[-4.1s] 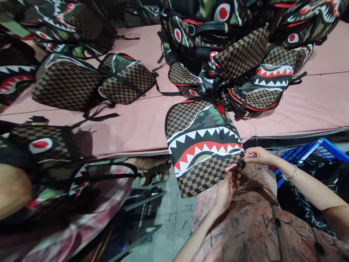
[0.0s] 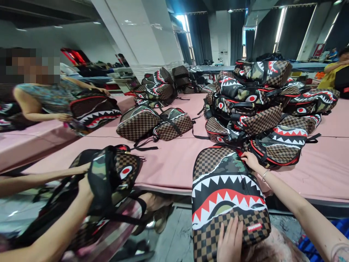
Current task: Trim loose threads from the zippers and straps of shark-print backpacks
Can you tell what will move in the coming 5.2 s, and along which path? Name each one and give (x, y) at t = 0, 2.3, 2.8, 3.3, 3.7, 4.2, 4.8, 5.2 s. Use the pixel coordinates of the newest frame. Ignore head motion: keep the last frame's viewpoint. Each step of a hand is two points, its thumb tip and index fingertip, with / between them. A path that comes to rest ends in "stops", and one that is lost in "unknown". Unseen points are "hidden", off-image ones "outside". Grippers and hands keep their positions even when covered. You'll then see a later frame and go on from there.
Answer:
shark-print checkered backpack: (228, 202) (221, 199) (226, 204) (230, 210) (227, 217) (229, 211) stops
red-handled thread snips: (243, 156) hidden hidden outside (235, 245) (225, 233) (216, 244) (214, 242)
left hand: (238, 234)/(243, 223) (204, 246)/(192, 230) unknown

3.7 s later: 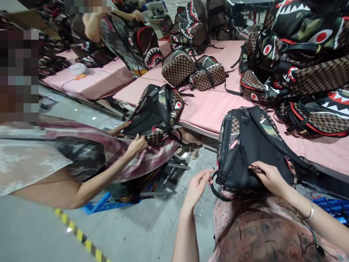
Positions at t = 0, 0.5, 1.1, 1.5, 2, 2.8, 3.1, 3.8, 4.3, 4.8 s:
shark-print checkered backpack: (254, 151) (256, 148) (260, 148) stops
red-handled thread snips: (256, 170) (251, 160) (245, 162) (243, 161) (242, 165) (240, 162) (237, 164) (239, 166) (246, 163) (237, 150)
left hand: (209, 173)/(214, 171) (231, 176)/(226, 169) (229, 168)/(229, 160) (228, 164)/(230, 163) (222, 164)/(223, 168) (227, 164)/(227, 168) (223, 164)/(224, 169) (222, 163)/(223, 159) (221, 162)/(221, 161) (233, 162)/(216, 151)
right hand: (255, 171)/(250, 170) (249, 163)/(247, 159) (232, 155)/(240, 160) (228, 155)/(236, 161) (236, 166)/(236, 166) (233, 161)/(235, 165) (243, 165)/(240, 165) (239, 167)/(240, 167) (238, 165)/(236, 168) (224, 146)/(229, 149)

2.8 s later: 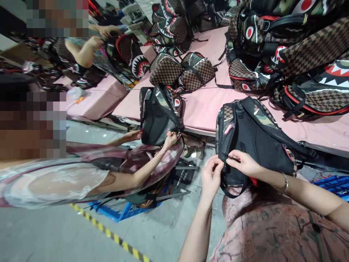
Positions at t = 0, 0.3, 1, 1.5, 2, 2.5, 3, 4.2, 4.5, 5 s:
red-handled thread snips: (234, 159) (232, 162) (234, 163) (241, 159) (230, 147) (227, 141) (220, 149) (220, 152) (231, 136) (230, 146)
left hand: (222, 164)/(223, 167) (218, 164)/(220, 168) (217, 163)/(218, 159) (215, 162)/(217, 161) (227, 161)/(210, 152) (217, 155)/(216, 150) (211, 157)/(214, 154) (214, 157)/(214, 153) (215, 156)/(211, 150) (217, 156)/(212, 150)
right hand: (227, 159)/(231, 162) (238, 162)/(236, 162) (234, 164)/(236, 164) (233, 163)/(233, 165) (216, 146)/(222, 148) (213, 140)/(217, 140) (221, 150)/(220, 150) (218, 151)/(217, 154) (223, 137)/(225, 140) (217, 141)/(221, 145)

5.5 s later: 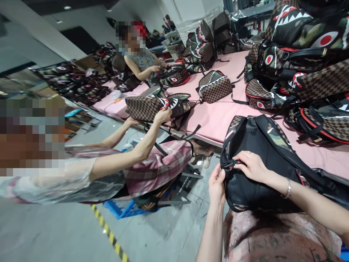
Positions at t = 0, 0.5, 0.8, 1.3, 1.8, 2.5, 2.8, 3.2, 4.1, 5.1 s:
shark-print checkered backpack: (266, 164) (264, 168) (254, 166) (250, 167) (252, 170) (263, 162) (264, 162) (263, 163) (257, 166) (263, 162)
red-handled thread snips: (237, 163) (236, 164) (240, 169) (245, 165) (245, 171) (257, 171) (257, 170) (263, 170) (274, 170) (268, 167)
left hand: (227, 171)/(222, 162) (232, 179)/(228, 167) (230, 190)/(227, 177) (182, 228)/(194, 207) outside/(57, 260) (243, 173)/(246, 175) (245, 173)/(248, 176) (246, 169)/(247, 176) (261, 176)/(263, 173) (254, 172)/(254, 169)
right hand: (235, 166)/(234, 163) (233, 170)/(227, 157) (237, 172)/(236, 173) (239, 169)/(240, 169) (238, 174)/(241, 175) (254, 173)/(251, 171) (255, 171)/(253, 172) (257, 170)/(255, 170) (263, 166)/(268, 162) (272, 169)/(265, 164)

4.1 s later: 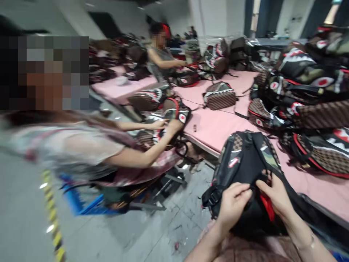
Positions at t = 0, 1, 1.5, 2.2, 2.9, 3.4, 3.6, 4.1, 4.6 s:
shark-print checkered backpack: (250, 182) (256, 178) (256, 178) (254, 183) (250, 175) (254, 176) (255, 176) (257, 176) (259, 176)
red-handled thread snips: (266, 189) (260, 184) (262, 186) (312, 203) (277, 194) (290, 200) (284, 199) (279, 198) (286, 196)
left hand: (252, 192)/(254, 190) (246, 187)/(246, 184) (245, 190)/(247, 185) (216, 196)/(224, 202) (269, 201)/(251, 171) (272, 203)/(267, 192) (268, 197)/(268, 198) (266, 195)/(264, 198) (257, 184)/(258, 196)
right hand: (256, 182)/(261, 180) (263, 188)/(257, 181) (262, 188)/(257, 183) (306, 202)/(300, 200) (268, 189)/(264, 186) (296, 203)/(289, 197) (290, 204)/(285, 197) (290, 199)/(284, 198) (289, 200)/(283, 194)

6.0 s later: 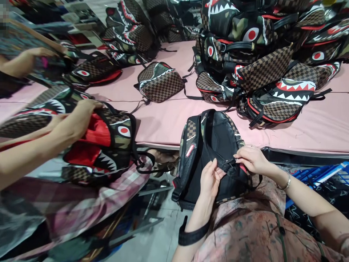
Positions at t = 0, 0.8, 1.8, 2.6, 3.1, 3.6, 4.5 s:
shark-print checkered backpack: (213, 158) (213, 158) (211, 170) (209, 169) (209, 169) (210, 170) (206, 162)
red-handled thread snips: (238, 160) (238, 163) (245, 173) hidden hidden hidden (249, 156)
left hand: (218, 160)/(216, 165) (222, 160)/(218, 165) (212, 159)/(214, 164) (236, 175)/(228, 181) (229, 183)/(227, 184) (231, 172)/(229, 175) (228, 158)/(235, 159)
right hand: (237, 161)/(236, 160) (236, 165)/(235, 163) (240, 177)/(241, 172) unknown

